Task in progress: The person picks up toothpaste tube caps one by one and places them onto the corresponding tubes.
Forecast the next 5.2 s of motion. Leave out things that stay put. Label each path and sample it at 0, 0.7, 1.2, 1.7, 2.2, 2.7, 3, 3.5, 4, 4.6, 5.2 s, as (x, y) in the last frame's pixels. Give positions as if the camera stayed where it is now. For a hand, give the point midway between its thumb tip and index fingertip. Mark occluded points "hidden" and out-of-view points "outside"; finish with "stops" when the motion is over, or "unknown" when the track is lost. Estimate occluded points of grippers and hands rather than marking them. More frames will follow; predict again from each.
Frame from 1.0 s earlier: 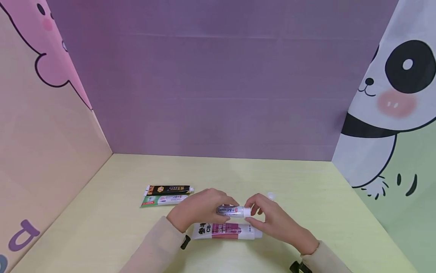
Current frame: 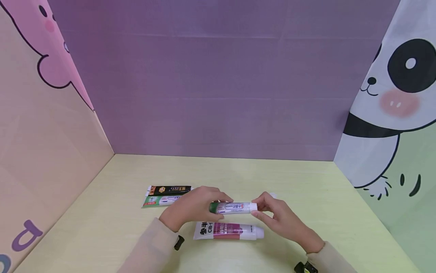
green and white toothpaste tube: (228, 208) (229, 205) (228, 206) (228, 211) (228, 215) stops
green and white toothpaste tube: (163, 201) (163, 201) (163, 201) (163, 201) (163, 201) (163, 201) (163, 201) (163, 201) (163, 201) (174, 199) (175, 201)
white toothpaste cap: (253, 207) (257, 206) (254, 207) (254, 212) (253, 217) stops
left hand: (221, 208) (208, 204) (208, 205) (210, 209) (212, 212) (212, 213) (210, 211) (199, 203) (186, 199) (175, 199) (173, 202)
right hand: (245, 209) (249, 206) (246, 207) (246, 211) (246, 216) (246, 218) (246, 216) (250, 212) (257, 209) (264, 208) (267, 206)

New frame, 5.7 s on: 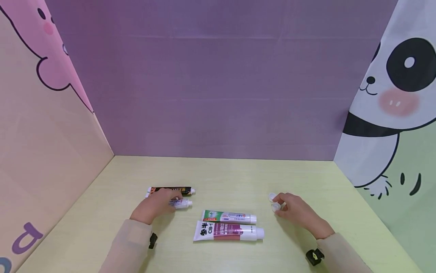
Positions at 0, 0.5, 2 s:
green and white toothpaste tube: (174, 203) (176, 204) (189, 202)
left hand: (173, 204) (177, 205) (190, 202)

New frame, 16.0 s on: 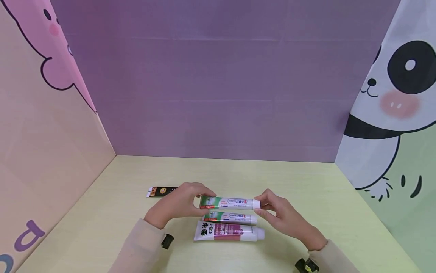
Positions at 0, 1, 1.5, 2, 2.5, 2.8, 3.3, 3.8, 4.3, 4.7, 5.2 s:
black toothpaste tube: (163, 192) (163, 192) (163, 192) (163, 192) (163, 192) (163, 192) (163, 192) (163, 192) (163, 192) (174, 191) (175, 190)
left hand: (207, 203) (209, 199) (209, 199) (210, 201) (210, 202) (211, 203) (210, 202) (207, 199) (191, 191) (182, 190) (179, 191)
right hand: (249, 206) (246, 202) (245, 202) (246, 204) (245, 207) (246, 207) (246, 207) (249, 205) (252, 203) (258, 200) (262, 197)

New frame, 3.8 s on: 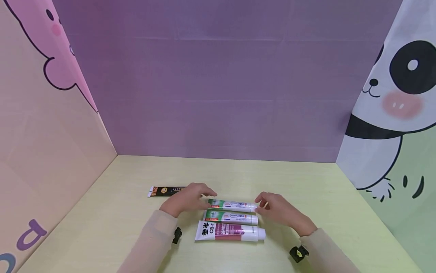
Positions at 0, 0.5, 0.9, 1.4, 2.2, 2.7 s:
black toothpaste tube: (168, 191) (168, 191) (175, 191) (177, 190) (184, 190) (189, 189)
left hand: (208, 199) (192, 191) (183, 190) (180, 190) (184, 190) (190, 188)
right hand: (250, 205) (253, 203) (259, 200) (263, 197) (265, 198) (267, 198)

